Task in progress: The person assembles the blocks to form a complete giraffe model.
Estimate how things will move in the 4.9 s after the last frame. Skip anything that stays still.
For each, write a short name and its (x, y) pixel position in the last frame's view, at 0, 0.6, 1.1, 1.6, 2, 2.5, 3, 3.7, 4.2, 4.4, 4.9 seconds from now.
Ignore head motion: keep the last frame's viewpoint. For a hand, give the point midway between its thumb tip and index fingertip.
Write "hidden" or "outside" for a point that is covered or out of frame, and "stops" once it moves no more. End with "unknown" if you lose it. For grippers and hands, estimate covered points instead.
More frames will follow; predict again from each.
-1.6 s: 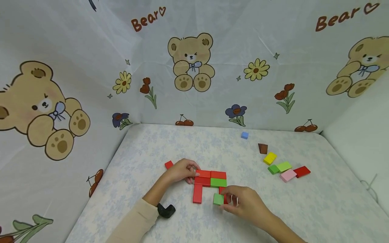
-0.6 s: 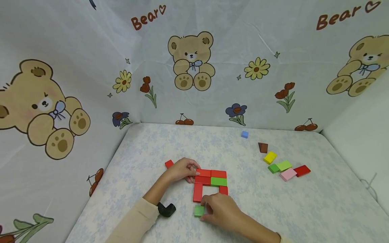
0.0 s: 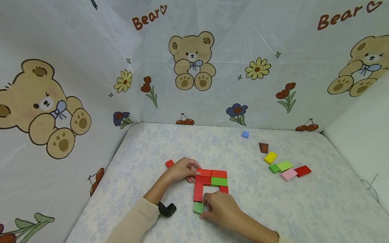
bright green square block: (274, 169) (274, 169) (274, 169) (274, 169) (274, 169) (274, 169) (275, 169) (276, 168) (274, 167) (272, 165) (255, 163)
right hand: (205, 215) (205, 214) (213, 194) (244, 163) (271, 157) (281, 165) (280, 170) (278, 171) (276, 170) (275, 168) (259, 167)

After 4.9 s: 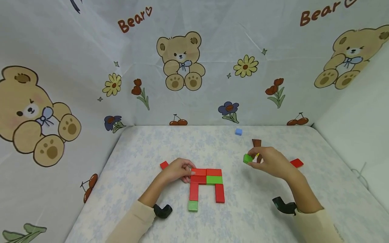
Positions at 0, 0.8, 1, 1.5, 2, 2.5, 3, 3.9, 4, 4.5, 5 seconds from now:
bright green square block: (247, 159) (227, 196) (225, 205) (225, 210) (222, 207) stops
yellow rectangular block: (259, 158) (259, 158) (259, 158) (259, 158) (259, 158) (259, 158) (259, 158) (259, 158) (259, 158) (259, 158) (262, 150)
right hand: (252, 163) (231, 200) (228, 210) (228, 215) (229, 213) (228, 211) (229, 211) (248, 171) (253, 164) (268, 148) (270, 152)

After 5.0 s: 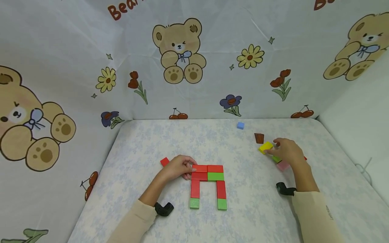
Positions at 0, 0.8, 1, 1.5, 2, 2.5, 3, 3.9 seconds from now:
yellow rectangular block: (266, 147) (256, 150) (249, 152) (232, 162) (228, 167) stops
right hand: (273, 148) (261, 152) (253, 155) (237, 164) (233, 170) (233, 171) (236, 164) (284, 155)

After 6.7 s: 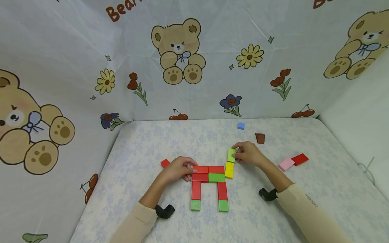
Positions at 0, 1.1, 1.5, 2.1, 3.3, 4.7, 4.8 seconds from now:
pink rectangular block: (286, 164) (286, 164) (286, 164) (285, 164) (257, 155) (234, 142) (234, 142)
right hand: (235, 153) (234, 154) (259, 148) (287, 165) (260, 156) (241, 138) (241, 139)

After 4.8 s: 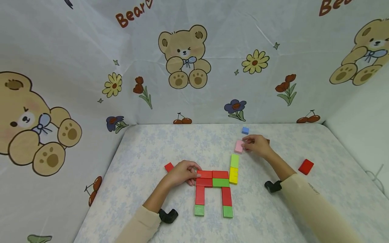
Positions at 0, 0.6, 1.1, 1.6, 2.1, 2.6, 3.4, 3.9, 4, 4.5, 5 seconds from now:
red rectangular block: (306, 167) (306, 167) (306, 167) (306, 167) (306, 167) (306, 167) (305, 166) (292, 160) (288, 158) (262, 150) (248, 141)
right hand: (245, 143) (242, 145) (242, 146) (248, 146) (274, 150) (298, 157) (311, 168) (297, 162) (292, 160) (266, 151) (252, 142)

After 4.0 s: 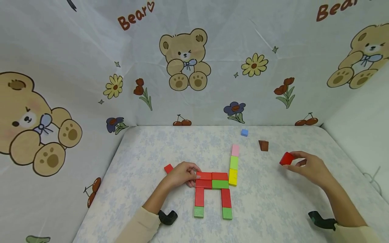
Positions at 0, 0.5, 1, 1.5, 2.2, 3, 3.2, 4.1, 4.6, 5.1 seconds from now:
red rectangular block: (287, 159) (261, 151) (248, 143) (239, 138) (238, 139) stops
right hand: (291, 161) (265, 153) (252, 144) (242, 138) (241, 138) (241, 138) (242, 138) (251, 128) (248, 131) (246, 131)

